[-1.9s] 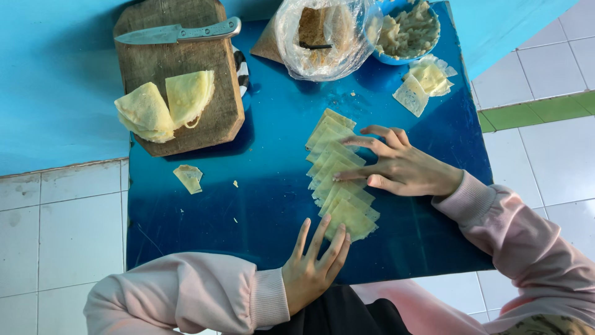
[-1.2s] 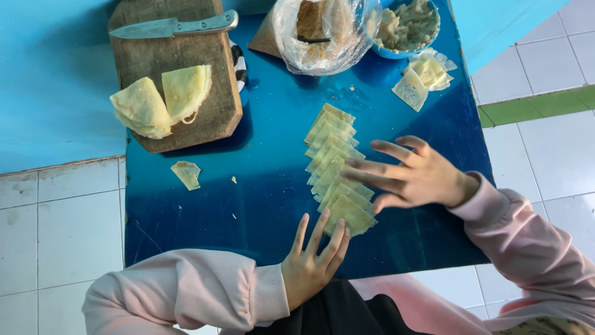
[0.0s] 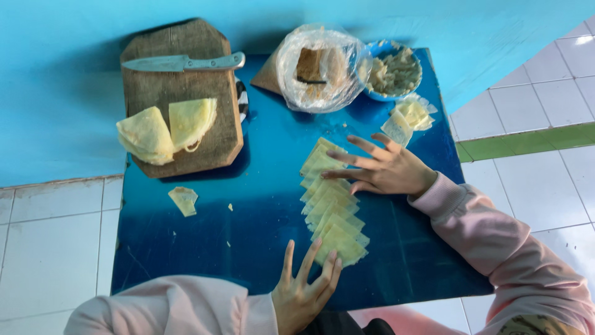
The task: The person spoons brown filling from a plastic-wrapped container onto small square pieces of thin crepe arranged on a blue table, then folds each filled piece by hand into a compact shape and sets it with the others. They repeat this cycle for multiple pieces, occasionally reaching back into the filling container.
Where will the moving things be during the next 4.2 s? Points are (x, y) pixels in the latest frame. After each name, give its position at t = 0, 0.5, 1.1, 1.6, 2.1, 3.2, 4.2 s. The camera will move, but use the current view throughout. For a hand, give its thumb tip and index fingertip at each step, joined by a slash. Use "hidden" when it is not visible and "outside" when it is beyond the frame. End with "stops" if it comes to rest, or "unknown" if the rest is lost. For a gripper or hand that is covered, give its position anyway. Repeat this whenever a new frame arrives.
left hand: (328, 285)/(337, 262) (328, 283)/(332, 268) (322, 302)/(327, 287) (322, 308)/(327, 292) (320, 304)/(327, 288) (319, 297)/(327, 274) (319, 305)/(327, 281)
right hand: (347, 194)/(323, 171) (399, 95)/(388, 83) (392, 114)/(371, 110) (374, 105)/(369, 114) (374, 93)/(364, 111) (340, 216)/(318, 194) (334, 210)/(310, 189)

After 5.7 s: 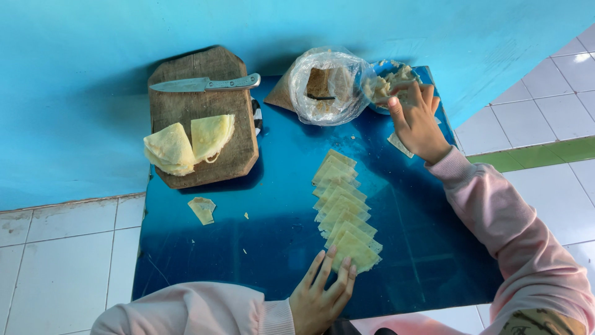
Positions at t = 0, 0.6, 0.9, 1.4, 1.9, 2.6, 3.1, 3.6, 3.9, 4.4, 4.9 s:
left hand: (345, 293)/(352, 269) (344, 294)/(353, 270) (345, 296)/(354, 270) (345, 298)/(354, 273) (343, 300)/(353, 271) (345, 305)/(355, 272) (348, 295)/(354, 272) (347, 293)/(354, 273) (347, 293)/(354, 273) (350, 291)/(356, 271) (342, 306)/(352, 275)
right hand: (391, 101)/(377, 104) (375, 96)/(382, 98) (394, 83)/(383, 102) (391, 89)/(377, 105) (398, 90)/(381, 107) (350, 183)/(332, 162) (371, 161)/(366, 131) (407, 80)/(389, 87) (384, 99)/(383, 96) (407, 88)/(393, 96) (382, 244)/(347, 220)

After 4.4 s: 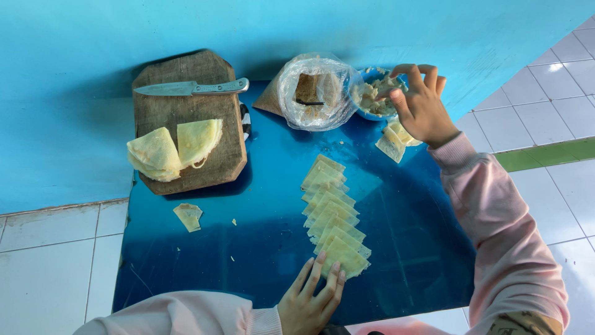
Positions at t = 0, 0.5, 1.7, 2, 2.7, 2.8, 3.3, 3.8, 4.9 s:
left hand: (337, 295)/(342, 275) (328, 310)/(337, 279) (328, 312)/(335, 289) (330, 311)/(335, 294) (328, 313)/(335, 293) (326, 315)/(334, 292) (324, 313)/(332, 287) (325, 311)/(331, 285) (328, 309)/(335, 289)
right hand: (390, 95)/(377, 102) (366, 248)/(332, 225) (340, 211)/(314, 195) (335, 197)/(309, 180) (333, 173)/(313, 159) (336, 180)/(315, 160) (355, 292)/(325, 266) (345, 235)/(320, 216) (334, 188)/(311, 167)

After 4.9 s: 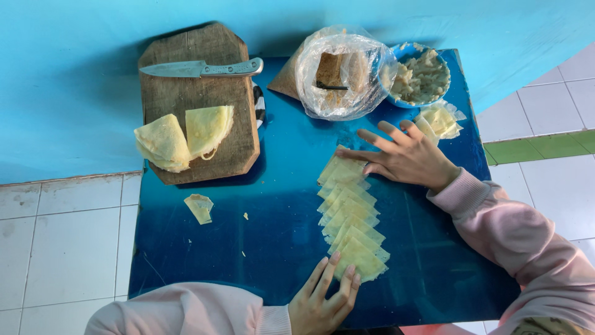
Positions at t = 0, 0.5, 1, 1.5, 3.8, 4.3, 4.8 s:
small black spoon: (331, 87) (331, 87) (331, 87) (331, 87) (346, 67) (381, 174) (370, 247)
right hand: (361, 175)/(338, 151) (490, 97)/(422, 83) (467, 99)/(424, 85) (465, 120)/(433, 103) (362, 65)/(361, 58) (410, 170)/(401, 166) (391, 249)/(385, 239)

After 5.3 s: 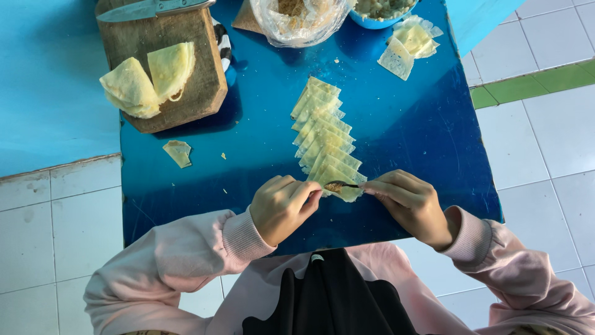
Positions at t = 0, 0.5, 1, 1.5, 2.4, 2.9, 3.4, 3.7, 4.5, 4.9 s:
small black spoon: (347, 185) (345, 186) (349, 182) (348, 177) (294, 17) (294, 17) (294, 17) (294, 17) hidden hidden
thin square crepe piece: (338, 184) (337, 187) (337, 187) (338, 188) (340, 189) (339, 191) (338, 190) (333, 191) stops
left hand: (318, 192)/(313, 189) (315, 196)/(315, 190) (315, 193)/(317, 189) (315, 194)/(318, 189) (320, 199)/(326, 188) (319, 198)/(322, 191) (321, 203)/(327, 194) (325, 204)/(329, 195) (319, 210)/(324, 201) (317, 211)/(323, 202)
right hand: (372, 196)/(365, 185) (370, 199)/(364, 187) (371, 190)/(368, 181) (372, 183)/(366, 172) (330, 65)/(322, 36) (365, 203)/(362, 189) (361, 198)/(360, 190) (348, 197)/(347, 187) (353, 210)/(342, 198) (355, 214)/(343, 196)

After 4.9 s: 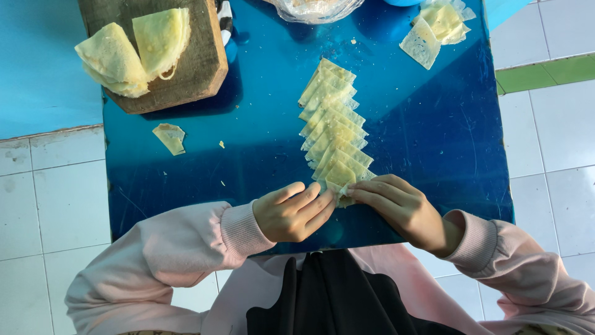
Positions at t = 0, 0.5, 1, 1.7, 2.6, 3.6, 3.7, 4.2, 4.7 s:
left hand: (323, 205)/(330, 196) (325, 201)/(335, 191) (324, 202)/(334, 191) (337, 213)/(330, 195) (331, 199)/(329, 190) (331, 196)/(313, 194) (331, 194)/(312, 193) (329, 195)/(321, 191) (328, 193)/(323, 188)
right hand: (364, 211)/(352, 191) (365, 219)/(346, 191) (367, 217)/(350, 194) (356, 205)/(352, 192) (356, 208)/(345, 191) (351, 193)/(347, 185) stops

